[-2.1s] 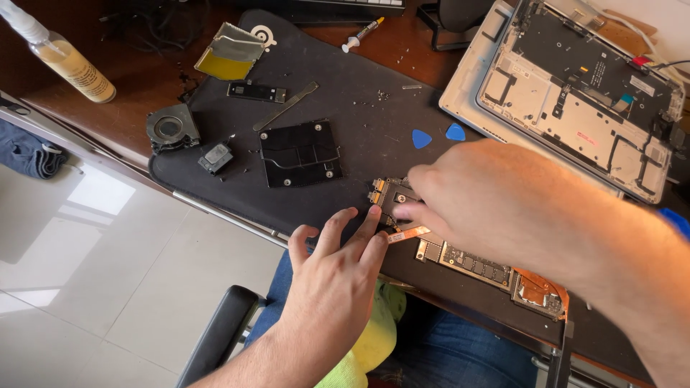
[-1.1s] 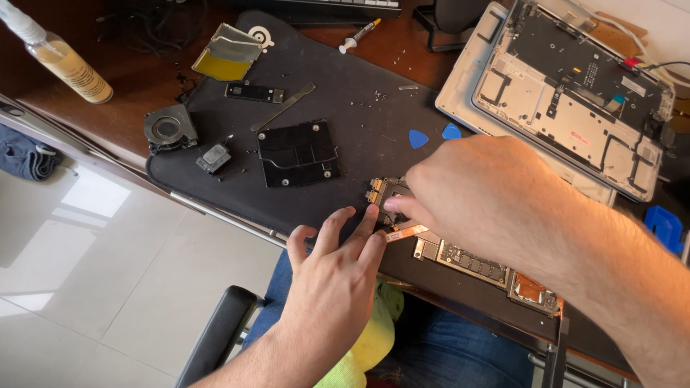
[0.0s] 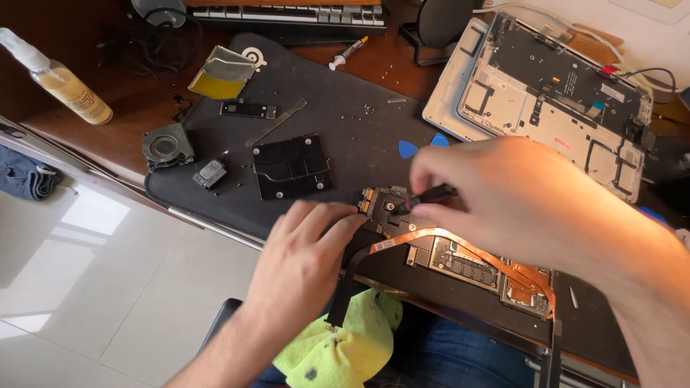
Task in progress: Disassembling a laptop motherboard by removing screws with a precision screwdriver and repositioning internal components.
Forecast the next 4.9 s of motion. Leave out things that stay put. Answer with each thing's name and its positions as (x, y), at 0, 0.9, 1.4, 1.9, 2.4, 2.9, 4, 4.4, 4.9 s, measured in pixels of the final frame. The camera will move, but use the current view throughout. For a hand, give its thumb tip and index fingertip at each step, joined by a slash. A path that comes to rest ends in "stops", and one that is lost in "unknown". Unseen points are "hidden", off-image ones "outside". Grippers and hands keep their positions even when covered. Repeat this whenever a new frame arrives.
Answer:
laptop motherboard with copper heat pipe: (458, 254) (470, 249) (481, 250) (470, 218) (473, 223) (474, 212) (476, 240) (479, 246) (447, 239)
black precision screwdriver: (425, 198) (464, 293) (485, 296) (535, 264) (538, 264) (542, 242) (520, 278) (477, 296) (434, 285)
left hand: (333, 242)/(359, 216) (382, 236)/(390, 198) (400, 237)/(384, 210) (426, 209)/(429, 200) (429, 209)/(431, 204) (433, 205)/(437, 200) (421, 233)/(423, 227) (411, 236)/(406, 234) (394, 232)/(390, 230)
right hand: (420, 217)/(433, 206) (448, 290)/(462, 269) (478, 265)/(474, 265) (517, 227)/(504, 230) (511, 225)/(508, 240) (507, 212)/(551, 277) (488, 248)/(495, 243) (468, 266)/(470, 257) (459, 267)/(450, 258)

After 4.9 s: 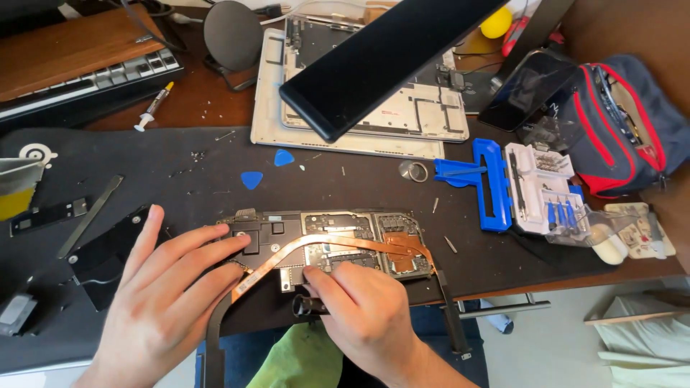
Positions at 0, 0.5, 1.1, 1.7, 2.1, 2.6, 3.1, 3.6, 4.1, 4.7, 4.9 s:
laptop motherboard with copper heat pipe: (329, 244) (329, 239) (317, 273) stops
black precision screwdriver: (309, 306) (310, 281) (339, 348) (272, 223) (263, 230) (243, 238) (235, 232) (241, 232) (244, 230) (234, 248) (234, 251)
left hand: (239, 279)/(237, 277) (227, 266)/(227, 265) (212, 263)/(227, 260) (215, 281)/(221, 277) (215, 282)/(220, 278) (218, 279)/(220, 282) (218, 279)/(222, 280) (220, 279)/(226, 278) (220, 279)/(226, 279) (233, 297)/(230, 285) (236, 306)/(232, 290)
right hand: (329, 275)/(315, 272) (329, 283)/(314, 268) (314, 353)/(309, 372) (255, 242)/(266, 230) (245, 248)/(257, 236) (224, 257)/(238, 249) (232, 240)/(239, 223) (236, 240)/(245, 223) (236, 240)/(248, 219) (243, 250)/(245, 245) (227, 258)/(247, 248)

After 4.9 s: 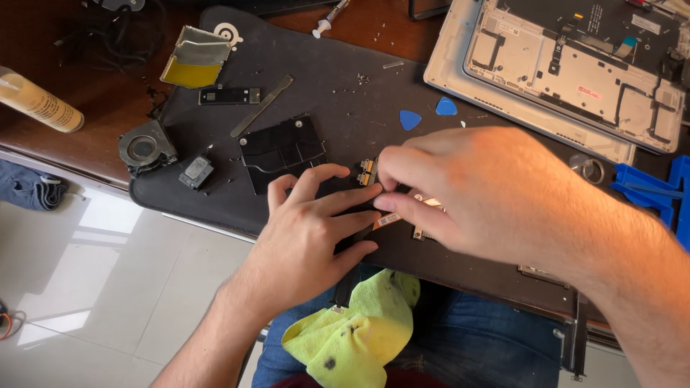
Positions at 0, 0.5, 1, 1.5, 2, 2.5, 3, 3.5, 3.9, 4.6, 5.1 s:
black precision screwdriver: (400, 190) (398, 198) (398, 197) (399, 195) (405, 190) (406, 190) hidden hidden hidden hidden outside
left hand: (374, 243)/(373, 226) (364, 244)/(372, 233) (374, 228)/(373, 226) (369, 230)/(369, 236) (368, 228)/(368, 237) (370, 228)/(368, 238) (366, 228)/(364, 241) (366, 230)/(366, 241) (369, 227)/(369, 239) (368, 231)/(368, 237) (380, 235)/(384, 227)
right hand: (394, 195)/(419, 193) (405, 198)/(406, 195) (406, 204)/(393, 199) (418, 215)/(399, 196) (403, 208)/(443, 187) (408, 204)/(425, 181) (389, 201)/(438, 191) (398, 205)/(445, 191) (392, 188)/(439, 186) (395, 198)/(445, 195) outside

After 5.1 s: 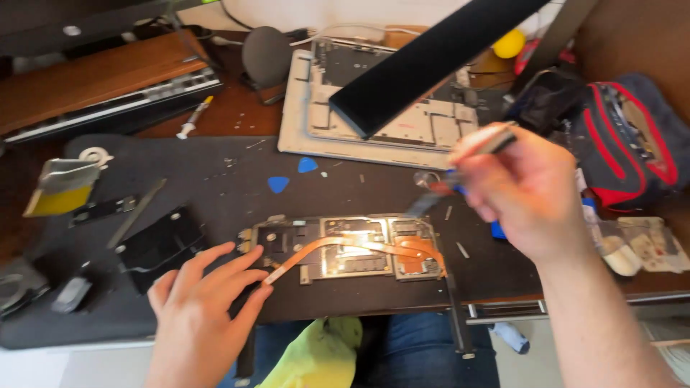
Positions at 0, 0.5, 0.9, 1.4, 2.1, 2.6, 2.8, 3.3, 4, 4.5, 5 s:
black precision screwdriver: (466, 167) (494, 211) (495, 212) (510, 226) (495, 258) (494, 268) (499, 275) (515, 305) (517, 309) (520, 314) (523, 316)
left hand: (263, 287)/(265, 279) (277, 277)/(278, 266) (280, 279)/(280, 267) (392, 292)/(389, 274) (422, 280)/(423, 270) (420, 286)/(424, 281) (424, 290)/(428, 286) (433, 303)/(436, 300) stops
right hand: (455, 174)/(449, 167) (499, 212)/(494, 209) (498, 210)/(492, 208) (531, 222)/(512, 221) (524, 253)/(497, 251) (521, 266)/(495, 262) (529, 276)/(503, 268) (539, 312)/(517, 298) (538, 320)/(522, 300) (540, 323)/(524, 303) (546, 327)/(529, 308)

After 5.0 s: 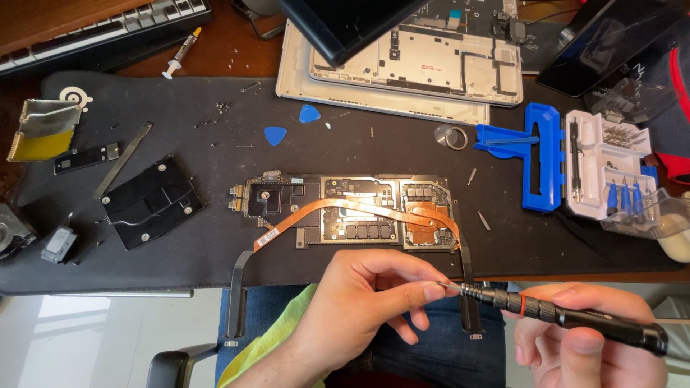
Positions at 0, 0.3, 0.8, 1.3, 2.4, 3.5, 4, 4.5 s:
black precision screwdriver: (555, 314) (555, 317) (548, 312) (569, 285) (525, 263) (502, 221) (469, 231) (494, 241)
left hand: (440, 291)/(447, 284) (439, 286)/(448, 279) (437, 287)/(442, 279) (419, 266)/(422, 249) (447, 271)/(441, 228) (475, 252)/(468, 240) (485, 269)/(471, 240) (479, 256)/(494, 189)
right hand: (585, 332)/(563, 302) (567, 323)/(560, 294) (560, 317)/(552, 290) (592, 292)/(575, 271) (525, 257)/(523, 254) (458, 233)/(521, 253) (468, 239)/(509, 230) (491, 254)/(504, 233)

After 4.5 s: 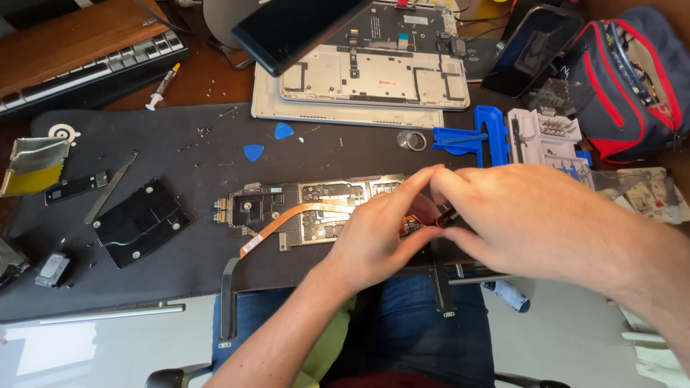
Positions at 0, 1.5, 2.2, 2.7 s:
black precision screwdriver: (446, 218) (445, 222) (443, 222) (465, 203)
left hand: (436, 233)/(439, 173) (391, 215)/(423, 186) stops
right hand: (445, 229)/(454, 210) (441, 238)/(465, 219) (442, 243)/(441, 217) (472, 212)/(472, 207)

